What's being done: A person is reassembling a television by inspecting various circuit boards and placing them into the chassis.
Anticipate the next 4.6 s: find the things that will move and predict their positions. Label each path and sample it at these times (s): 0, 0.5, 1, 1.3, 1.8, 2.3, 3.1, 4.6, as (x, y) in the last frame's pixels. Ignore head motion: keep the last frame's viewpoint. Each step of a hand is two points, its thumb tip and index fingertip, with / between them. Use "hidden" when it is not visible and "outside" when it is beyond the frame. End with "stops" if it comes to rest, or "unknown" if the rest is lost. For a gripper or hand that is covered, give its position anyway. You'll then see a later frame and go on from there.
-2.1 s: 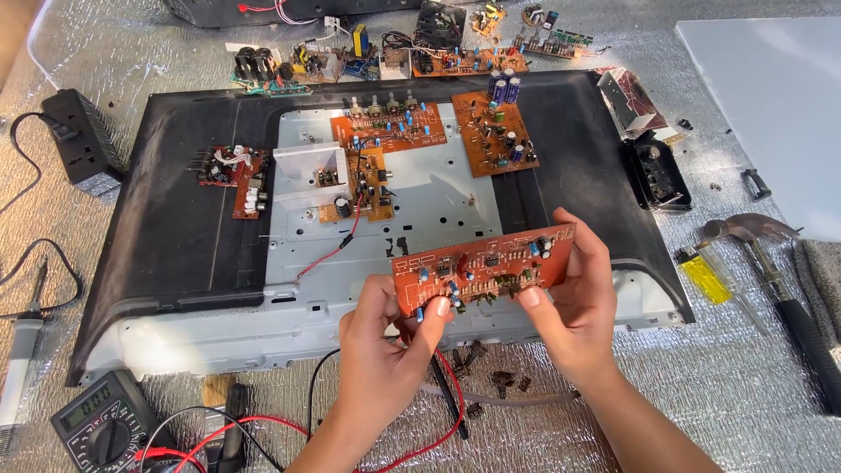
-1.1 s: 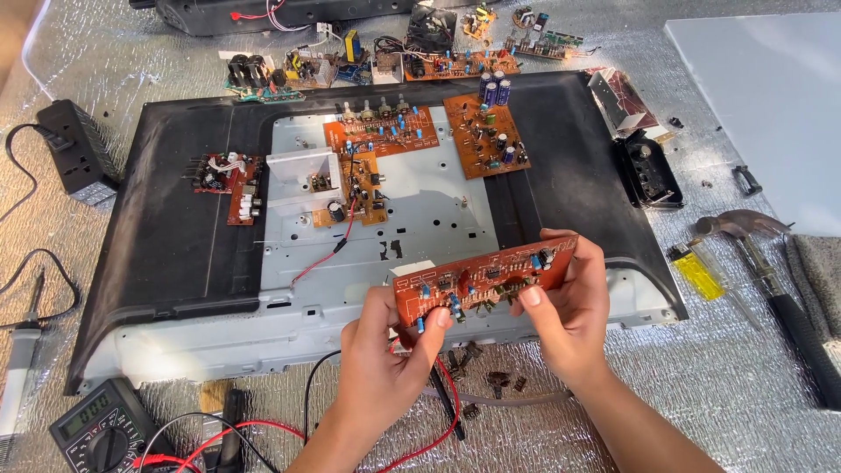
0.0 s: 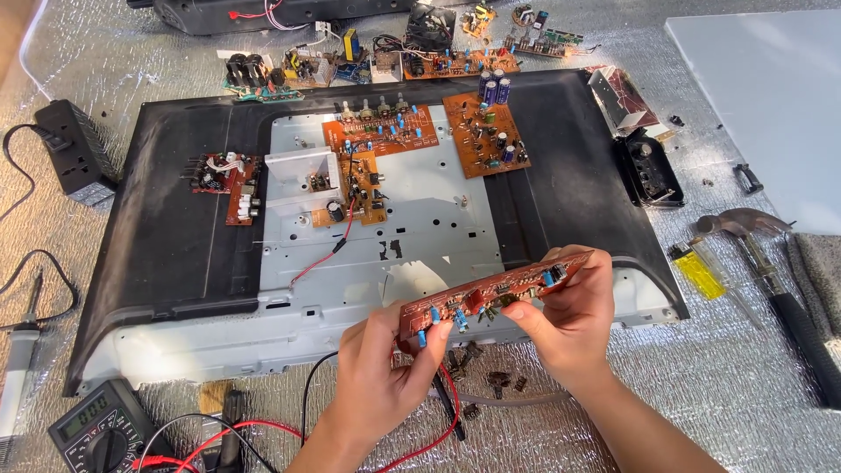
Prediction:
long reddish-brown circuit board: (491, 294) (493, 295) (492, 293) (490, 294) (473, 275) (476, 278) (483, 285) (474, 274)
left hand: (445, 334)/(417, 319) (447, 335)/(422, 315) (444, 332)/(417, 318) (444, 329)/(414, 323) (429, 307)/(407, 302) (435, 311)/(413, 307) (439, 320)/(418, 311) (435, 306)/(419, 295)
right hand: (510, 308)/(559, 266) (513, 312)/(554, 265) (513, 311)/(560, 260) (510, 312)/(559, 260) (563, 272)/(536, 239) (550, 271)/(529, 247) (547, 290)/(553, 285) (549, 284)/(528, 234)

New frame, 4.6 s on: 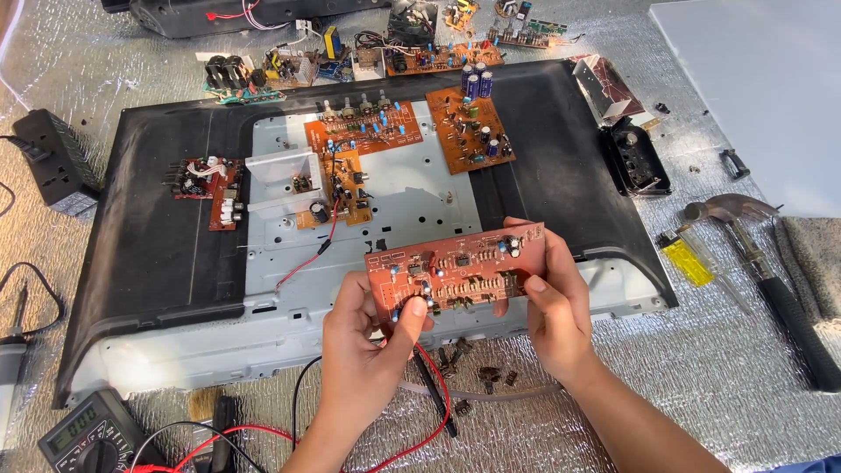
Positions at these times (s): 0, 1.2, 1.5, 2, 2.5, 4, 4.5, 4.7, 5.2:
right hand: (532, 279)/(511, 229) (506, 277)/(515, 248) (542, 275)/(515, 247) (512, 277)/(516, 238) (517, 277)/(518, 246) (514, 273)/(513, 236) (514, 273)/(513, 236) (515, 273)/(514, 236) (535, 266)/(506, 241)

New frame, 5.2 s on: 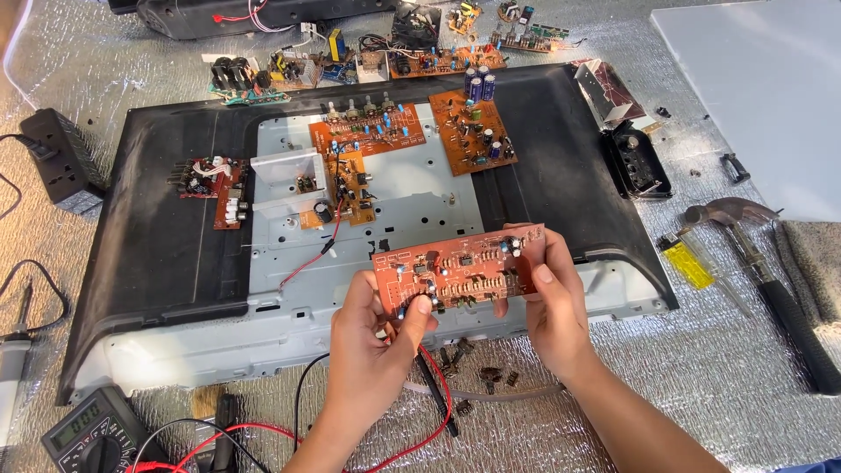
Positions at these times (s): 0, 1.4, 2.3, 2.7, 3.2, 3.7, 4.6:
long reddish-brown circuit board: (460, 269) (456, 273) (444, 291) (445, 289) (436, 289) stops
left hand: (425, 303)/(410, 297) (404, 305)/(382, 324) (410, 299)/(389, 279) (401, 293)/(394, 278) (388, 297)/(387, 278) (399, 290)/(387, 280) (404, 292)/(390, 284)
right hand: (537, 267)/(508, 242) (512, 272)/(517, 268) (494, 294)/(498, 250) (498, 287)/(499, 245) (488, 280)/(493, 280) (486, 288)/(490, 266) (485, 291)/(489, 259)

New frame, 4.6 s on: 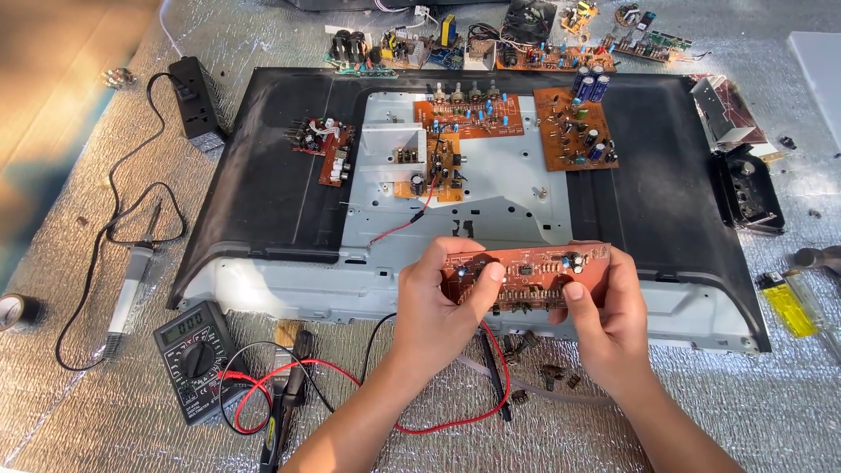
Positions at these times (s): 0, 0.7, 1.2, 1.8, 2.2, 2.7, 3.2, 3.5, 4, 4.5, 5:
long reddish-brown circuit board: (524, 277) (533, 276) (540, 277) (540, 277) (550, 271) (550, 273) (549, 276) (552, 274) (557, 275) (573, 272) (578, 268)
left hand: (497, 269)/(483, 259) (451, 259)/(493, 253) (492, 273)/(500, 254) (469, 263)/(497, 256) (506, 284)/(493, 229) (520, 303)/(498, 227) (517, 310)/(493, 224) (522, 305)/(504, 240) (508, 297)/(502, 234) (508, 297)/(521, 306) (512, 284)/(535, 274)
right hand: (572, 286)/(578, 257) (586, 280)/(586, 251) (594, 279)/(593, 248) (591, 280)/(590, 251) (608, 279)/(613, 259) (605, 282)/(617, 249) (603, 284)/(607, 260) (609, 284)/(612, 252) (616, 282)/(618, 249) (631, 286)/(645, 255) (614, 300)/(651, 264)

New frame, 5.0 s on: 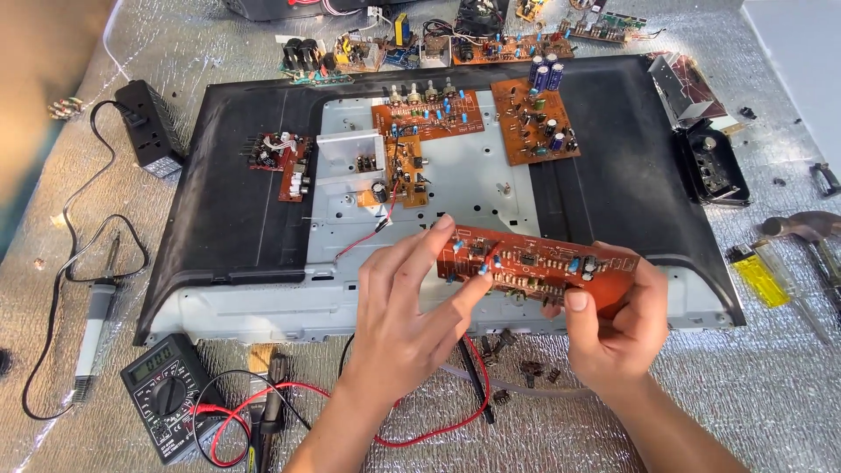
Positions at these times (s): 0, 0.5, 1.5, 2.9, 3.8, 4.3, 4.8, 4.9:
long reddish-brown circuit board: (536, 267) (508, 272) (497, 271) (507, 279) (522, 281) (527, 280) stops
left hand: (472, 289)/(490, 279) (472, 280)/(468, 275) (457, 272)/(453, 278) (450, 269)/(455, 286) (479, 296)/(475, 291) (447, 289)/(453, 285) (392, 278)/(415, 317) (377, 282)/(399, 305)
right hand: (575, 295)/(610, 254) (525, 319)/(567, 288) (513, 319)/(540, 285) (532, 302)/(560, 263) (549, 286)/(568, 247) (576, 272)/(584, 238) (583, 269)/(580, 234) (586, 275)/(587, 236)

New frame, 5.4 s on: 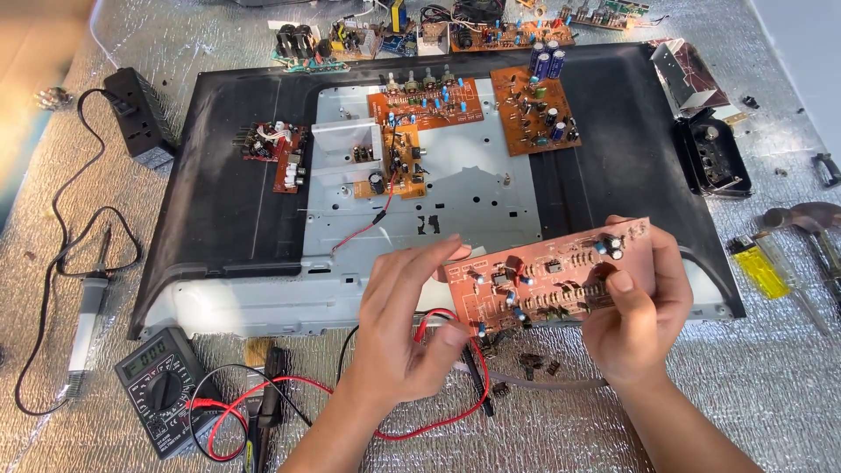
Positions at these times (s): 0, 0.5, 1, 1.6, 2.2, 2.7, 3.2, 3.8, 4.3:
long reddish-brown circuit board: (552, 277) (547, 269) (525, 281) (522, 285) (524, 282) (527, 301) (531, 308) stops
left hand: (458, 328)/(456, 246) (489, 301)/(450, 229) (468, 300)/(419, 213) (466, 305)/(431, 228) (467, 301)/(430, 228) (467, 309)/(434, 231) (466, 310)/(436, 239) stops
right hand: (617, 276)/(624, 234) (609, 286)/(627, 245) (567, 314)/(602, 279) (568, 315)/(602, 281) (574, 306)/(610, 273) (574, 331)/(604, 298) (575, 339)/(613, 313) (573, 340)/(608, 309) (570, 340)/(610, 316)

